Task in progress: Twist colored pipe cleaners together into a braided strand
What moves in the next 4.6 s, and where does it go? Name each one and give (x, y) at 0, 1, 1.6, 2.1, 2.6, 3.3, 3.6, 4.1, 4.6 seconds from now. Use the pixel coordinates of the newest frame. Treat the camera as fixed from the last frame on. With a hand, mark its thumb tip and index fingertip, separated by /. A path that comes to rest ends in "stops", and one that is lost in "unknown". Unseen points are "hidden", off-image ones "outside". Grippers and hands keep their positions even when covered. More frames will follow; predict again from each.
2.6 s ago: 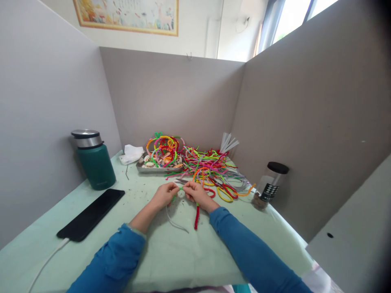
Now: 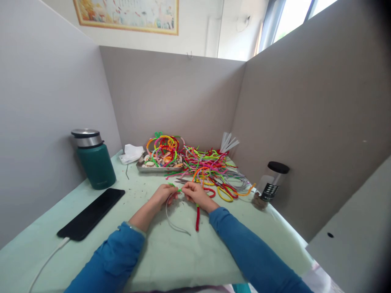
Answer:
left hand: (180, 188)/(177, 197) (180, 187)/(181, 184) (179, 189)/(181, 190) (179, 189)/(179, 188) (179, 189)/(180, 189) (181, 190)/(178, 194) (181, 190)/(177, 196) (183, 189)/(176, 196) (182, 187)/(179, 195)

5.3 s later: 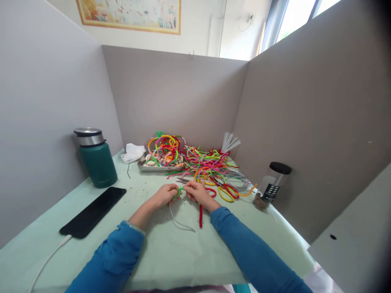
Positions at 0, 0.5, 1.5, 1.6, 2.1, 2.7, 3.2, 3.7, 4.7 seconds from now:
left hand: (178, 193)/(179, 196) (178, 193)/(178, 196) (182, 189)/(178, 197) (182, 189)/(178, 197) (181, 188)/(179, 196) (180, 185)/(180, 194) (175, 180)/(174, 189) (178, 187)/(180, 185) (180, 191)/(178, 196)

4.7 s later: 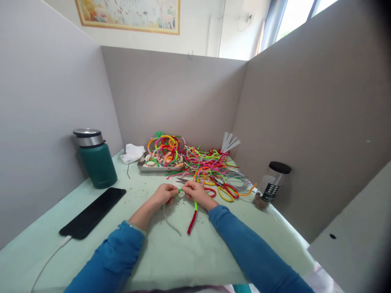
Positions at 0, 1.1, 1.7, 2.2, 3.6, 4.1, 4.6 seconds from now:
left hand: (180, 191)/(178, 196) (178, 194)/(179, 194) (179, 191)/(179, 195) (181, 190)/(176, 197) (177, 187)/(182, 185) (178, 188)/(181, 188) (178, 189)/(177, 193)

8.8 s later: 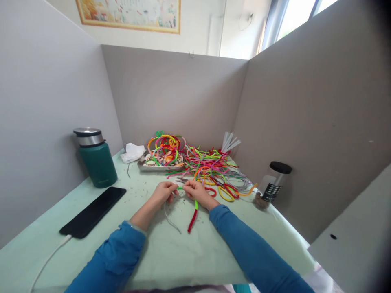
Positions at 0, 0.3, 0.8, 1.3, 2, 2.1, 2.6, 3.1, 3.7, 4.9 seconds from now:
left hand: (180, 185)/(178, 191) (177, 185)/(176, 186) (178, 189)/(180, 187) (176, 189)/(179, 190) (180, 191)/(177, 198) (181, 191)/(177, 197) (180, 191)/(179, 197) (175, 192)/(178, 192) (177, 190)/(179, 187) (177, 189)/(177, 188)

